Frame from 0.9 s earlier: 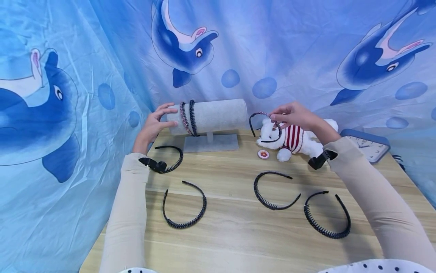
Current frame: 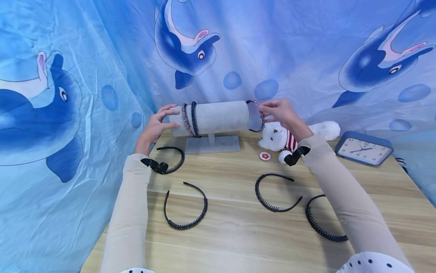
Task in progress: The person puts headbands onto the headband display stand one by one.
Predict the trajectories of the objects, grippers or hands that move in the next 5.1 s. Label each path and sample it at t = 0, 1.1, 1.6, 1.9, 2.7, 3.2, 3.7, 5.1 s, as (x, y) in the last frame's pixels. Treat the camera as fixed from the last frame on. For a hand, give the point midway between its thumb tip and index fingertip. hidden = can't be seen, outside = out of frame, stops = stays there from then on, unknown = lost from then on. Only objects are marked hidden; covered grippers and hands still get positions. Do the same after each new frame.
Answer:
pink beaded headband: (261, 112) (248, 114) (247, 115) (246, 115) (246, 115) (243, 115) (236, 115) (213, 115)
right hand: (256, 105) (243, 104) (242, 102) (242, 107) (241, 111) (239, 111) (231, 111) (207, 113)

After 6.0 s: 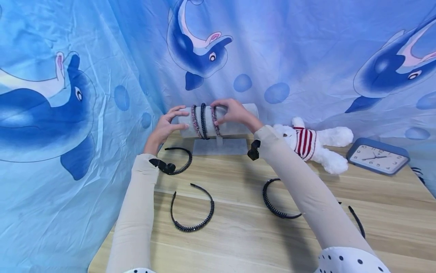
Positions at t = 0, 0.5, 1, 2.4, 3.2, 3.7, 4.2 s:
black toothed headband: (197, 227) (197, 227) (197, 227) (197, 227) (197, 227) (201, 226) (215, 216)
right hand: (209, 114) (208, 114) (208, 114) (209, 155) (209, 210) (214, 212) (227, 202)

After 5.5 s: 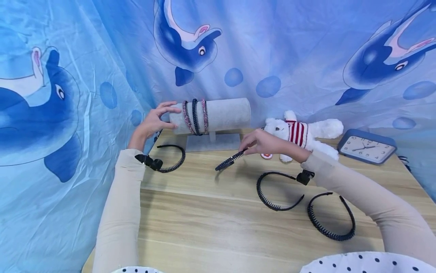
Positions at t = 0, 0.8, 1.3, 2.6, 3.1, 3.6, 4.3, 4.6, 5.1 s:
black toothed headband: (230, 160) (246, 127) (263, 111) (265, 96) (251, 104) (247, 107) (246, 109) stops
right hand: (238, 154) (259, 129) (278, 115) (268, 107) (253, 111) (247, 112) (245, 113) (247, 113) (246, 107)

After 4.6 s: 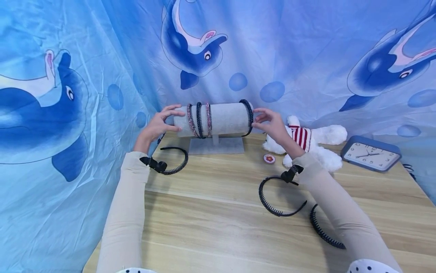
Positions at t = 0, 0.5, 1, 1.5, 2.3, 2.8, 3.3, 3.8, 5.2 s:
black toothed headband: (250, 114) (250, 116) (249, 116) (243, 116) (232, 117) (225, 118) (220, 118) stops
right hand: (251, 117) (250, 111) (246, 111) (239, 113) (228, 114) (220, 114) (215, 113) (212, 114) (258, 169)

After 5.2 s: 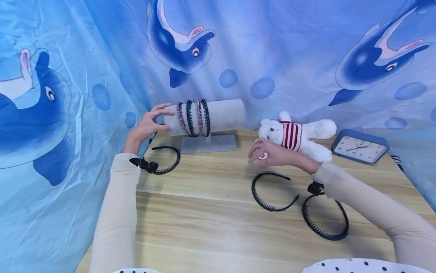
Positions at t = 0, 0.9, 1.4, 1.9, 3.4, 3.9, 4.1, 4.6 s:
black toothed headband: (257, 197) (257, 198) (257, 197) (256, 191) (258, 157) (261, 130) (265, 122) (269, 104)
right hand: (249, 166) (251, 188) (250, 187) (251, 180) (270, 156) (274, 134) (275, 127) (277, 110)

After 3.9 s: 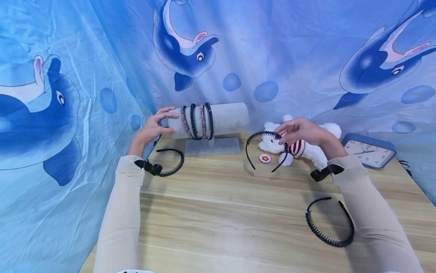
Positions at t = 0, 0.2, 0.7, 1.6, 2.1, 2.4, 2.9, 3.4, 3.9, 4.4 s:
black toothed headband: (264, 133) (268, 125) (272, 107) (262, 106) (253, 109) (249, 112) (246, 114) (245, 115) (236, 116) (230, 117)
right hand: (277, 137) (278, 130) (280, 113) (262, 108) (251, 108) (246, 111) (245, 112) (242, 110) (233, 111) (226, 113)

